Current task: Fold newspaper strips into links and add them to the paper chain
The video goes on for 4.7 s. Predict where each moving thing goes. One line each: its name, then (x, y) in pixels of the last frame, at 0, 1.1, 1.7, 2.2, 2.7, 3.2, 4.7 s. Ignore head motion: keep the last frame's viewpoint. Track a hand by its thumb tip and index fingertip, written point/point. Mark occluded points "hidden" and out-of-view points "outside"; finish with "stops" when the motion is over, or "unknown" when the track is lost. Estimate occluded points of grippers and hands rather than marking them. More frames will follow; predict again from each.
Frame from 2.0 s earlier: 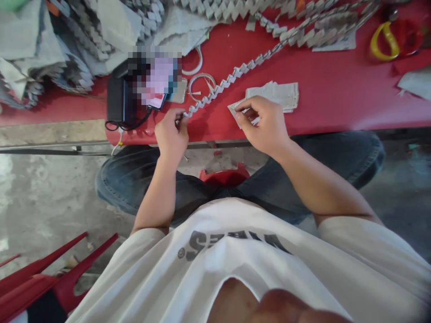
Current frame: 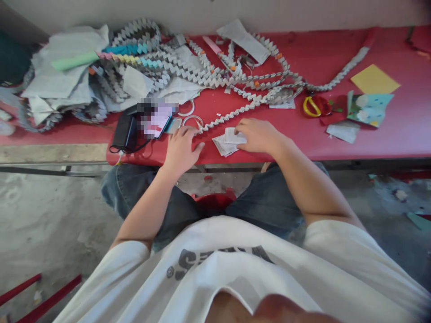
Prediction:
newspaper strip: (237, 136) (213, 146) (210, 144) (207, 164) (210, 160) (212, 160) (214, 155)
left hand: (200, 144)/(200, 132) (206, 147)/(202, 150) (200, 143)/(200, 136) (208, 150)/(219, 160) (218, 158)/(216, 162) (216, 160)/(218, 163) (213, 154)/(215, 162)
right hand: (238, 145)/(236, 135) (223, 143)/(226, 144) (227, 134)/(225, 135) (228, 149)/(219, 155) (215, 141)/(219, 146) (218, 149)/(217, 147) (225, 139)/(220, 138)

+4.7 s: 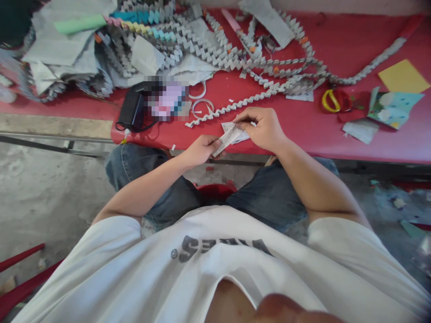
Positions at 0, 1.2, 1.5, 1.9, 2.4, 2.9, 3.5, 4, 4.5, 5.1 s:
newspaper strip: (226, 140) (220, 129) (221, 128) (226, 120) (226, 139) (228, 136) (230, 131) (224, 140) stops
left hand: (223, 141)/(224, 150) (210, 130)/(212, 136) (217, 127)/(213, 129) (210, 125)/(205, 123) (222, 139)/(221, 136) (225, 144)/(226, 148) (225, 141)/(220, 146) (224, 143)/(219, 151) (225, 140)/(225, 145) (222, 140)/(223, 145)
right hand: (238, 125)/(232, 124) (247, 112)/(246, 116) (229, 128)/(235, 125) (244, 116)/(243, 112) (242, 121)/(241, 120) (240, 126)/(241, 125) (242, 119)/(238, 120) (231, 134)/(224, 137) (229, 138)/(226, 144) (225, 138)/(227, 145)

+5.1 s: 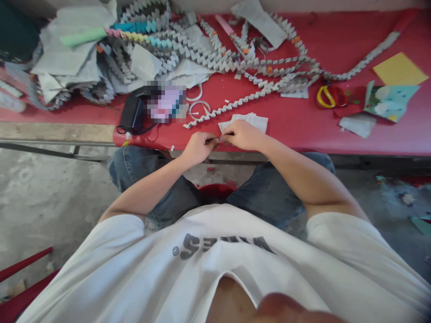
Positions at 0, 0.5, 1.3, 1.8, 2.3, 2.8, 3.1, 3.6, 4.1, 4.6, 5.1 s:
newspaper strip: (222, 137) (221, 127) (219, 127) (218, 123) (218, 129) (219, 132) (217, 133) (216, 125) (220, 131) stops
left hand: (218, 140)/(220, 144) (207, 130)/(208, 134) (212, 131)/(207, 131) (209, 126)/(201, 126) (213, 136)/(210, 131) (212, 136)/(214, 136) (213, 136)/(214, 136) (202, 129)/(197, 132) (214, 131)/(215, 135) (215, 135)/(218, 133) (214, 132)/(215, 134)
right hand: (222, 138)/(224, 144) (239, 117)/(241, 125) (224, 128)/(230, 128) (229, 118)/(234, 118) (229, 123)/(231, 126) (223, 134)/(220, 131) (225, 133)/(220, 134) (235, 121)/(229, 124) (225, 134)/(218, 125) (227, 129)/(219, 129) (224, 129)/(219, 131)

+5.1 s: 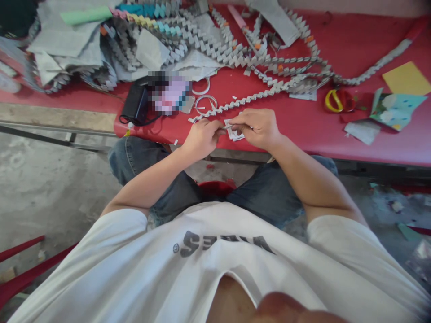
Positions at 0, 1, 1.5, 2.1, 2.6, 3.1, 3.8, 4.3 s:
left hand: (221, 128)/(221, 131) (222, 130)/(221, 132) (209, 128)/(212, 135) (211, 133)/(217, 133) (214, 121)/(219, 118) (214, 124)/(222, 125) (217, 126)/(219, 129) (208, 128)/(214, 130)
right hand: (233, 126)/(227, 127) (228, 127)/(225, 130) (247, 100)/(249, 109) (232, 127)/(235, 131) (228, 129)/(225, 118) (225, 128)/(223, 128) (224, 129)/(222, 131) (235, 126)/(234, 130)

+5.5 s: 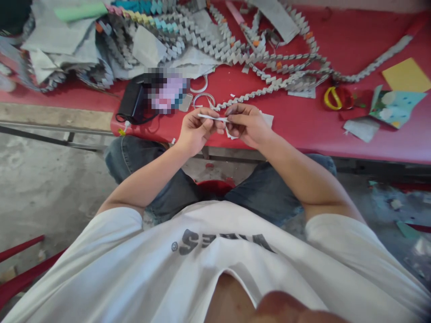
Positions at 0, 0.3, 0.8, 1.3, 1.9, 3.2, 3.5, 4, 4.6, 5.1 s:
newspaper strip: (217, 118) (216, 109) (213, 111) (218, 124) (220, 128) (223, 138) (223, 143) (223, 144) (221, 146) (218, 134)
left hand: (211, 120)/(215, 117) (202, 108)/(210, 112) (199, 106)/(211, 109) (202, 112)/(211, 117) (216, 127)/(215, 132) (221, 141)/(220, 139) (219, 142)/(218, 142) (213, 142)/(217, 143) (212, 144)/(215, 145) (216, 140)/(213, 141)
right hand: (229, 116)/(229, 114) (229, 109)/(227, 107) (228, 105)/(227, 109) (226, 108)/(224, 115) (225, 129)/(221, 123) (228, 139)/(221, 139) (230, 142)/(224, 143) (231, 144)/(222, 145) (231, 145)/(223, 148) (224, 135)/(222, 138)

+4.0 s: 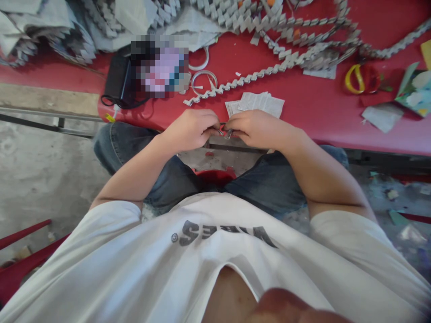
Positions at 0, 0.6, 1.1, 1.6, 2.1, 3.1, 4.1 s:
newspaper strip: (226, 133) (223, 135) (221, 122) (221, 118) (222, 123) (223, 120) (234, 139)
left hand: (214, 131)/(218, 132) (214, 132)/(217, 134) (218, 129)/(214, 130) (222, 124)/(212, 124) (223, 131)/(217, 125) (223, 119)/(219, 125) (224, 125)/(223, 123)
right hand: (235, 133)/(224, 134) (234, 134)/(226, 137) (228, 123)/(225, 126) (228, 120)/(223, 123) (227, 126)/(220, 124) (226, 125)/(217, 112) (221, 134)/(225, 140)

